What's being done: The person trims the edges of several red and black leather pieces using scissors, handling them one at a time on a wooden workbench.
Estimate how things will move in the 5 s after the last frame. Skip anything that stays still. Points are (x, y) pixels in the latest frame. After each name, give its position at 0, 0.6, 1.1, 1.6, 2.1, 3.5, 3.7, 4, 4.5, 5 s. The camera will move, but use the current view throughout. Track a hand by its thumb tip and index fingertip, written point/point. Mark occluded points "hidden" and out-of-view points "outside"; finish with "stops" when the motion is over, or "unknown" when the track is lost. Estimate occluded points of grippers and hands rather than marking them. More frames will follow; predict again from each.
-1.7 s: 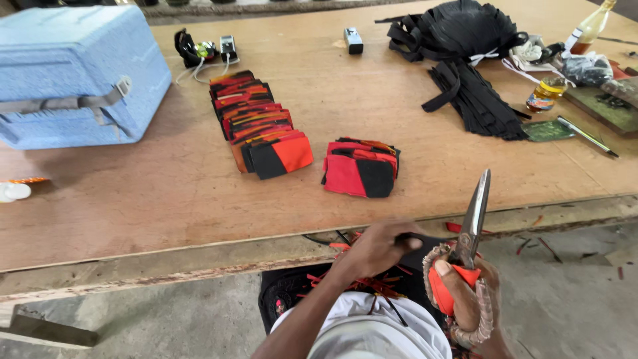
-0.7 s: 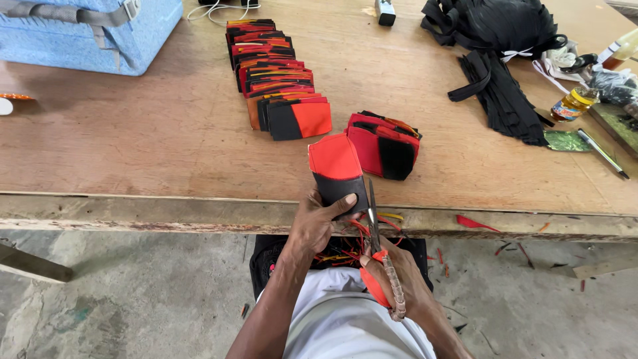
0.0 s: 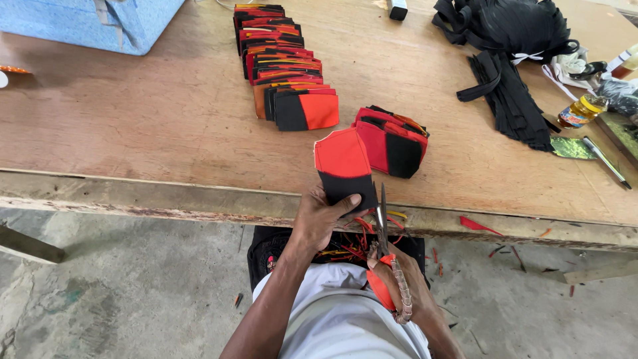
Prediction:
large scissors with wrapped handles: (383, 245) (387, 249) (381, 246) (380, 247) (374, 239) (376, 240) (376, 241) (374, 237) (377, 233) (374, 242)
left hand: (358, 197)/(360, 190) (350, 190)/(351, 176) (348, 188)/(348, 179) (355, 194)/(352, 186) (355, 195)/(350, 180) (358, 197)/(353, 176) (358, 196)/(353, 174) (361, 195)/(354, 173) (366, 200)/(360, 176) (360, 186)/(358, 178)
right hand: (372, 260)/(378, 261) (375, 265)/(380, 267) (372, 265)/(375, 268) (370, 264)/(375, 268) (365, 254)/(377, 261) (365, 256)/(375, 263) (368, 255)/(379, 266) (363, 252)/(373, 263) (368, 245)/(364, 247) (361, 253)/(370, 263)

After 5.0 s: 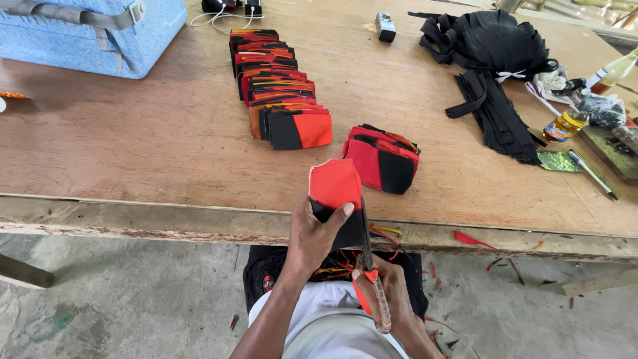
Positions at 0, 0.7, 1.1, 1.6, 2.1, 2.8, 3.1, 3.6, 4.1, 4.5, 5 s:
large scissors with wrapped handles: (368, 259) (373, 252) (372, 254) (374, 251) (372, 258) (372, 254) (379, 247) (370, 253) (363, 252) stops
orange-red and black leather piece: (337, 203) (341, 209) (342, 216) (346, 227) (342, 232) (343, 241) (347, 246) (305, 189) (310, 198) stops
left hand: (352, 204)/(350, 196) (357, 212)/(354, 200) (354, 211)/(349, 194) (358, 214)/(351, 192) (347, 209)/(351, 200) (349, 212)/(356, 215) (345, 221)/(346, 211) (326, 198)/(324, 192) (340, 202)/(332, 189) (343, 202)/(331, 191) (345, 202)/(337, 191)
right hand: (355, 271)/(365, 280) (359, 260)/(365, 269) (359, 263)/(363, 275) (351, 258)/(359, 257) (352, 262)/(362, 270) (353, 255)/(359, 264) (365, 253)/(366, 262) (359, 271)/(363, 271) (348, 266)/(355, 262) (348, 267)/(352, 260) (353, 263)/(359, 265)

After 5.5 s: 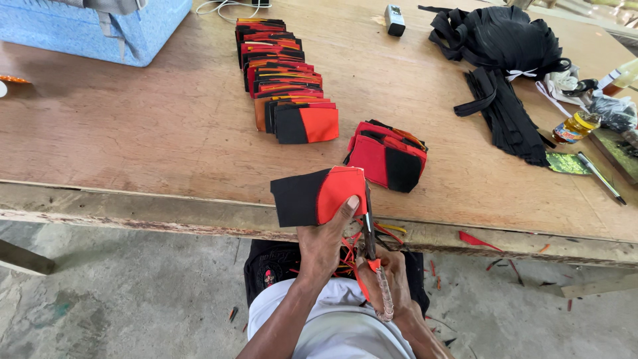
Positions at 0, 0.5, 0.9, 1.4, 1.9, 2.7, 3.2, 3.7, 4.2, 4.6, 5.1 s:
orange-red and black leather piece: (319, 196) (319, 198) (321, 198) (326, 202) (333, 205) (338, 176) (342, 176) (342, 177) (343, 179) (345, 179) (352, 182)
left hand: (354, 202)/(345, 190) (354, 201)/(345, 191) (358, 203)/(353, 195) (362, 206)/(356, 199) (363, 207)/(359, 199) (357, 206)/(355, 201) (357, 205)/(356, 199) (359, 205)/(358, 200) (362, 205)/(356, 194) (361, 199)/(352, 170) (365, 210)/(358, 178)
right hand: (360, 259)/(363, 267) (355, 248)/(361, 255) (359, 249)/(365, 255) (357, 248)/(363, 255) (368, 249)/(372, 256) (360, 266)/(370, 266) (358, 261)/(369, 265) (361, 263)/(368, 270) (362, 264)/(367, 276) (359, 263)/(365, 273) (362, 255)/(362, 255)

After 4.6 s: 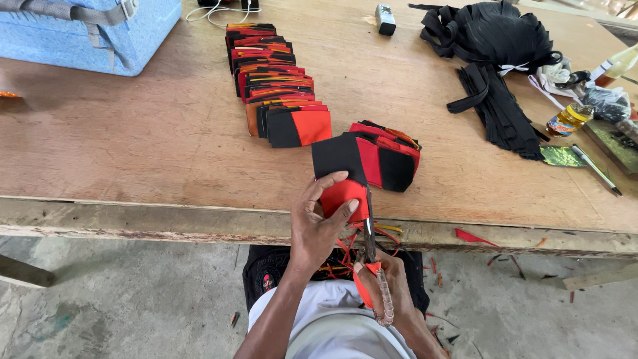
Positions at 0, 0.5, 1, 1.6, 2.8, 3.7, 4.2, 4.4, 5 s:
large scissors with wrapped handles: (371, 252) (375, 245) (376, 246) (371, 258) (375, 265) (377, 254) (377, 254) (378, 249) (379, 249)
orange-red and black leather piece: (340, 182) (346, 185) (347, 189) (341, 204) (343, 212) (345, 212) (344, 213) (348, 215) (349, 220)
left hand: (357, 202)/(346, 173) (361, 212)/(353, 180) (362, 214)/(354, 184) (357, 218)/(349, 190) (357, 221)/(347, 191) (360, 223)/(350, 193) (359, 224)/(350, 194) (361, 227)/(353, 196) (363, 233)/(356, 201)
right hand: (357, 265)/(364, 275) (359, 257)/(360, 256) (363, 257)/(365, 266) (360, 272)/(366, 279) (366, 279)/(376, 288) (367, 268)/(370, 269) (367, 267)/(371, 275) (367, 262)/(368, 263) (368, 262)/(368, 262)

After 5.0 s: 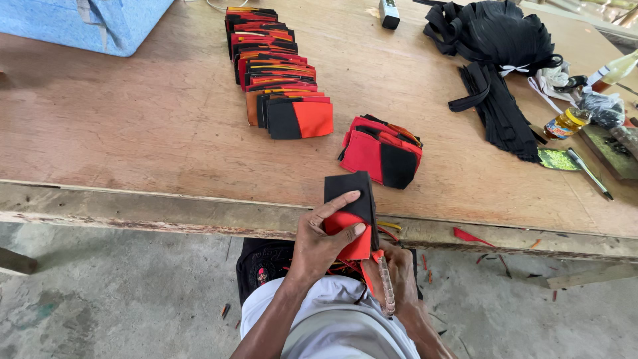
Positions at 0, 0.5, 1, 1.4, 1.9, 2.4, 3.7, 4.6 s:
large scissors with wrapped handles: (376, 245) (383, 241) (381, 247) (377, 263) (378, 256) (381, 247) (376, 235) (381, 243)
orange-red and black leather piece: (349, 215) (359, 226) (352, 232) (322, 212) (326, 201) (324, 193) (327, 190) (331, 193)
left hand: (362, 229)/(357, 197) (373, 241)/(368, 200) (357, 225)/(356, 195) (343, 209)/(347, 200) (344, 200)/(355, 192) (345, 187)/(357, 183) (350, 188)/(359, 183) (357, 195)/(364, 189)
right hand: (364, 258)/(365, 258) (371, 251)/(369, 239) (368, 259)/(372, 266) (365, 284)/(369, 283) (366, 274)/(372, 271) (370, 263)/(383, 271) (368, 256)/(376, 253) (373, 260)/(379, 264)

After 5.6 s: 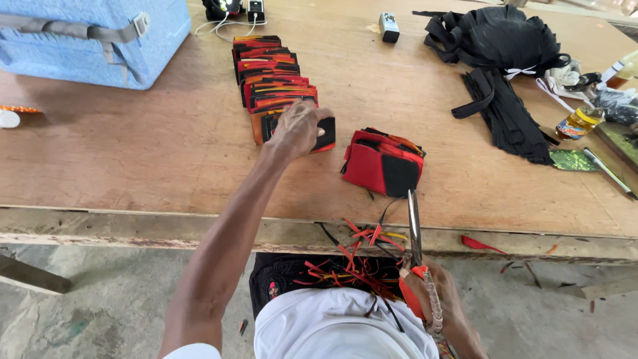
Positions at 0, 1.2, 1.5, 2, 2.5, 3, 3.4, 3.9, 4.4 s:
large scissors with wrapped handles: (417, 257) (459, 252) (487, 261) (380, 270) (374, 265) (377, 265) (378, 266) (379, 269) (374, 261)
crimson and black leather piece: (381, 172) (398, 199) (433, 229) (331, 191) (332, 192) (334, 191) (333, 191) (335, 193) (334, 200)
left hand: (319, 139)/(328, 111) (378, 201)/(380, 184) (398, 227)/(398, 216) (348, 217)/(340, 196) (352, 219)/(343, 194) (353, 220)/(344, 191) (355, 221)/(345, 192) stops
right hand: (405, 272)/(413, 276) (440, 262)/(434, 267) (459, 270)/(452, 272) (370, 288)/(376, 287) (360, 281)/(371, 280) (363, 280)/(372, 281) (366, 281)/(374, 287) (370, 282)/(374, 289) (360, 274)/(368, 278)

